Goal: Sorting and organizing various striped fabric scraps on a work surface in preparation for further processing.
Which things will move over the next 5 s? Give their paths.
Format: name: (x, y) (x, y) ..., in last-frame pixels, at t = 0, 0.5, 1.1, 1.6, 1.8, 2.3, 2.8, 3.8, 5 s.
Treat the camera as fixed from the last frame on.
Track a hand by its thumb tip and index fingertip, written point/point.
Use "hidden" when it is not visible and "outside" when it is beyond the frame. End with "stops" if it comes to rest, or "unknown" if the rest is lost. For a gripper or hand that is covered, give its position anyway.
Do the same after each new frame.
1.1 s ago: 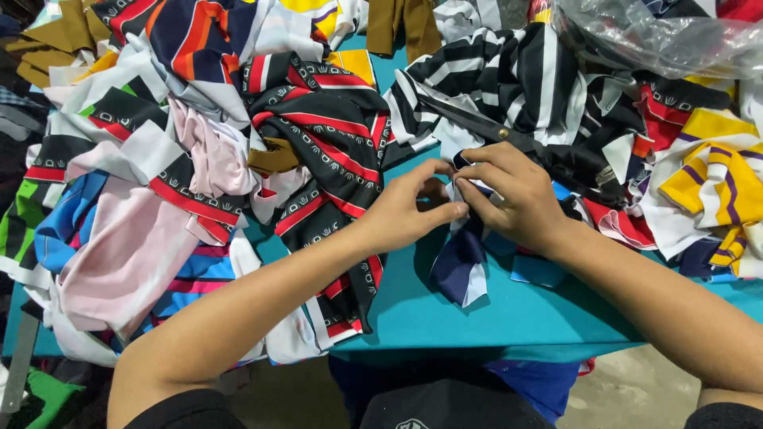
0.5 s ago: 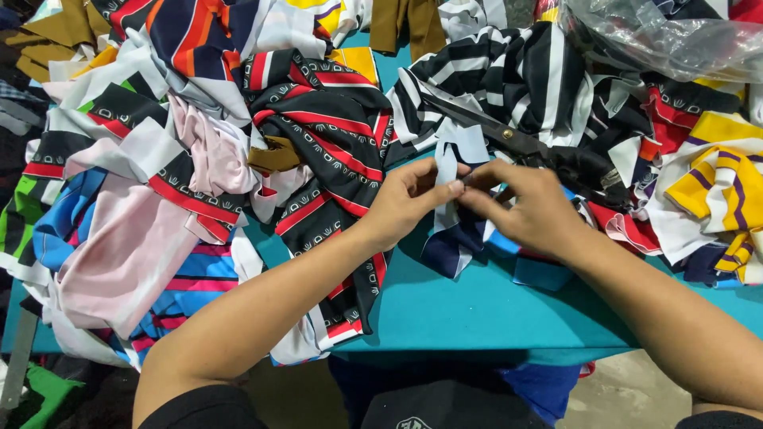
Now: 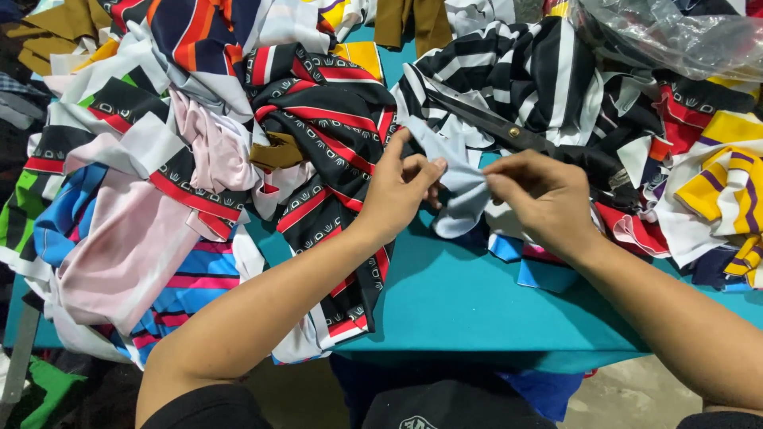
navy and white fabric strip: (458, 186) (457, 181) (469, 202) (467, 209) (466, 213) (459, 220) (462, 182) (477, 198) (524, 167)
left hand: (440, 162)/(421, 131) (461, 196)/(452, 127) (458, 178)/(471, 157) (448, 184)/(456, 148) (461, 192)/(459, 155) (428, 165)/(446, 134) (346, 93)/(390, 95) (432, 170)/(454, 156) (449, 197)/(463, 195)
right hand: (488, 177)/(482, 168) (470, 205)/(463, 179) (477, 206)/(455, 197) (483, 208)/(468, 225) (467, 224)/(469, 239) (477, 224)/(456, 224) (513, 190)/(498, 192) (488, 207)/(464, 205) (536, 147)/(522, 137)

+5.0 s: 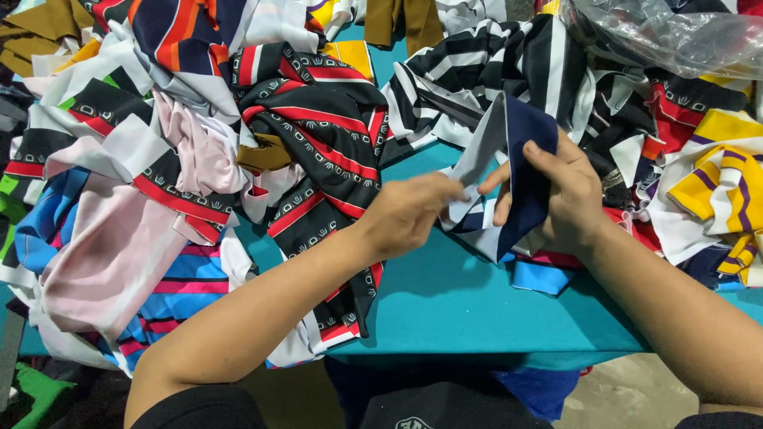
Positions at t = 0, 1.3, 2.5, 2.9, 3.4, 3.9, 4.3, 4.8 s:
navy and white fabric strip: (515, 167) (420, 166) (503, 195) (468, 192) (465, 199) (412, 129) (426, 138) (475, 241)
left hand: (440, 197)/(454, 196) (374, 137)/(383, 113) (456, 221)/(482, 205) (432, 166)/(438, 145) (466, 210)/(460, 177) (370, 131)/(342, 86) (313, 103)/(315, 98) (465, 216)/(480, 205)
right hand: (527, 147)/(513, 136) (459, 210)/(446, 205) (496, 212)/(463, 187) (464, 219)/(453, 233) (452, 228)/(466, 254) (491, 187)/(498, 203) (495, 179)/(498, 178) (485, 236)/(469, 237)

